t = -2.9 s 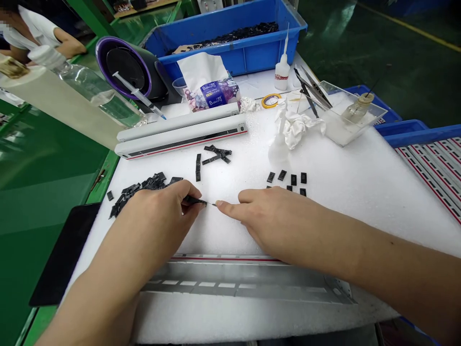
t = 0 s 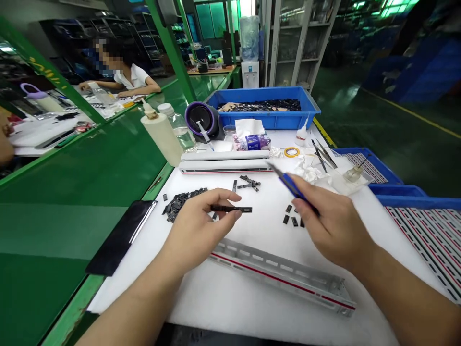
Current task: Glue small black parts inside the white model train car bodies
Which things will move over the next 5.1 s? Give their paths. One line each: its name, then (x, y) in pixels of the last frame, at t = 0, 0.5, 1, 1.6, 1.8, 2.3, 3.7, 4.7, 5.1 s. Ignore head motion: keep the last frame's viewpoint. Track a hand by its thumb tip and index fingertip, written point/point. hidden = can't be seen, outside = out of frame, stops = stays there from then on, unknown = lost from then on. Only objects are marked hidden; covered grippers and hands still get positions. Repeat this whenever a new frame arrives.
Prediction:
blue utility knife: (297, 191) (380, 172) (356, 209) (343, 227) (315, 203) stops
black plastic window strip: (232, 209) (242, 222) (251, 239) (252, 225) (255, 223) (269, 232) (264, 211) (283, 249) (268, 230)
left hand: (240, 210)/(238, 203) (248, 224)/(250, 220) (252, 241)/(254, 237) (253, 226)/(261, 220) (257, 224)/(264, 217) (264, 234)/(276, 238) (256, 207)/(249, 211) (276, 253)/(286, 264) (268, 230)/(270, 240)
right hand: (301, 201)/(287, 174) (373, 187)/(360, 159) (350, 210)/(337, 205) (335, 211)/(326, 197) (298, 208)/(294, 205) (279, 224)/(279, 230) (278, 218)/(270, 209) (285, 237)/(287, 241) (285, 248)/(275, 246)

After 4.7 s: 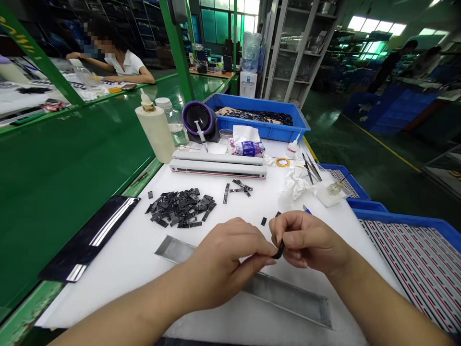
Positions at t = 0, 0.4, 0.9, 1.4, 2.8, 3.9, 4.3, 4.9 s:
black plastic window strip: (278, 252) (264, 234) (271, 237) (259, 227) hidden hidden hidden hidden
black plastic window strip: (226, 193) (226, 193) (226, 193) (226, 193) (230, 187) (285, 216) (283, 214) (286, 216)
left hand: (271, 256)/(280, 266) (263, 234)/(264, 243) (264, 234)/(263, 242) (256, 228)/(257, 239) (227, 194)/(223, 193) (279, 220)/(279, 236) (278, 218)/(279, 231) (278, 222)/(281, 232)
right hand: (281, 240)/(280, 245) (279, 251)/(271, 248) (290, 238)/(287, 246) (267, 234)/(263, 229) (282, 216)/(277, 221) (295, 221)/(291, 211) (308, 216)/(304, 212) (305, 212)/(302, 209)

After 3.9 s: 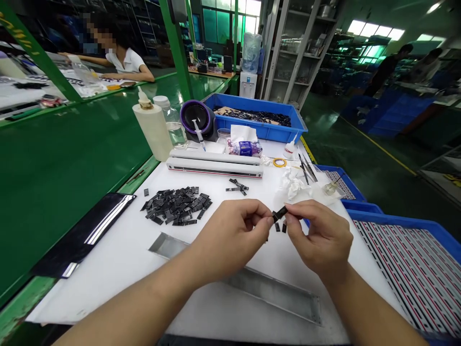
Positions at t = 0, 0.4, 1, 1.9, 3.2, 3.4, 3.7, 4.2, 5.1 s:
black plastic window strip: (277, 214) (277, 213) (280, 215) (273, 221) (278, 209) (281, 213) (290, 224) (301, 241) (289, 228)
left hand: (272, 219)/(271, 234) (271, 217)/(271, 229) (271, 220)/(273, 230) (265, 220)/(269, 226) (275, 207)/(267, 208) (279, 215)/(278, 219) (286, 230)/(291, 242) (293, 245)/(295, 252) (289, 232)/(290, 234)
right hand: (288, 220)/(284, 210) (300, 215)/(296, 211) (298, 211)/(294, 208) (296, 218)/(296, 224) (285, 219)/(285, 210) (288, 217)/(286, 210) (296, 218)/(293, 222) (303, 230)/(297, 233) (310, 208)/(308, 216)

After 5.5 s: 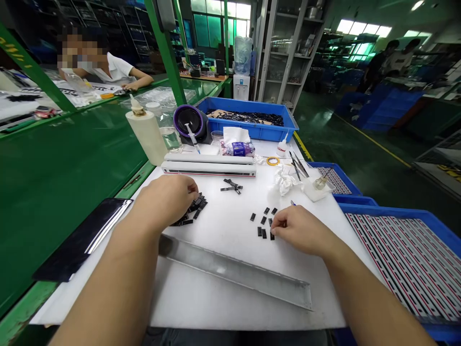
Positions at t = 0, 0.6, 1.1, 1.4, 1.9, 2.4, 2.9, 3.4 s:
black plastic window strip: (227, 189) (235, 189) (285, 199) (281, 208) (289, 212) (296, 194) (281, 198) (283, 210)
left hand: (197, 192)/(196, 197) (233, 190)/(226, 187) (270, 203)/(269, 205) (273, 213)/(279, 218) (283, 218)/(289, 226) (267, 200)/(267, 199) (274, 197)/(265, 196) (278, 212)/(285, 217)
right hand: (277, 229)/(275, 237) (277, 211)/(274, 219) (286, 195)/(279, 194) (288, 201)/(286, 202) (294, 204)/(292, 210) (295, 196)/(294, 202) (283, 208)/(281, 207) (294, 206)/(293, 205)

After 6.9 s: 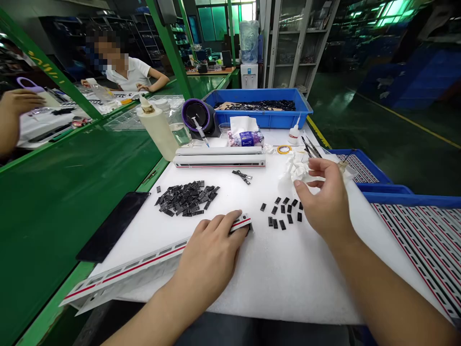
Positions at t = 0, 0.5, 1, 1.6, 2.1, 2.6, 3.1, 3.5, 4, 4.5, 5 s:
white train car body with red stripe: (162, 264) (159, 271) (166, 267) (166, 264) (164, 262) (168, 258) (170, 258) (171, 258) (174, 258) (170, 259) (167, 260)
translucent white glue bottle: (285, 183) (291, 178) (308, 185) (311, 192) (299, 206) (292, 212) (313, 189) (314, 188) (317, 188) (309, 194) (297, 213)
left hand: (231, 239)/(246, 231) (233, 236)/(246, 228) (237, 234)/(248, 224) (243, 229)/(249, 227) (245, 229)/(248, 225) (245, 230)/(249, 229) (244, 229)/(250, 229) (245, 229)/(251, 229) (244, 229)/(249, 229) (246, 230)/(248, 229) (248, 230)/(249, 229)
right hand: (297, 183)/(307, 162) (287, 179)/(285, 169) (305, 176)/(306, 169) (311, 177)/(294, 196) (286, 199)/(276, 208) (271, 206)/(270, 216) (317, 169)/(296, 191) (329, 162)/(301, 187) (327, 162)/(300, 189) (320, 168)/(293, 196) (274, 208)/(276, 220)

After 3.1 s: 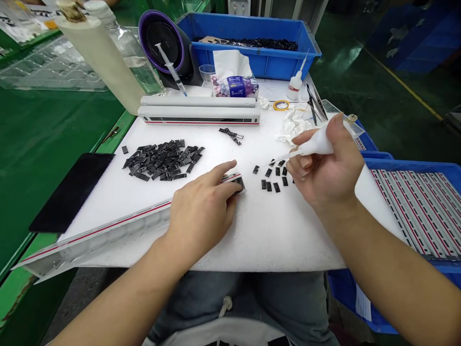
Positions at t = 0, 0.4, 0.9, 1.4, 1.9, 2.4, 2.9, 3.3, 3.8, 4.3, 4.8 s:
translucent white glue bottle: (323, 140) (324, 139) (328, 138) (318, 145) (299, 170) (291, 172) (288, 175) (288, 175) (289, 174) (291, 172) (293, 172)
right hand: (332, 113)/(299, 144) (353, 99)/(305, 140) (351, 98)/(305, 141) (341, 107)/(296, 150) (271, 164)/(271, 181) (261, 169)/(267, 186) (258, 174)/(265, 189) (259, 174)/(266, 190) (258, 172)/(270, 191) (260, 170)/(272, 189) (261, 170)/(272, 188)

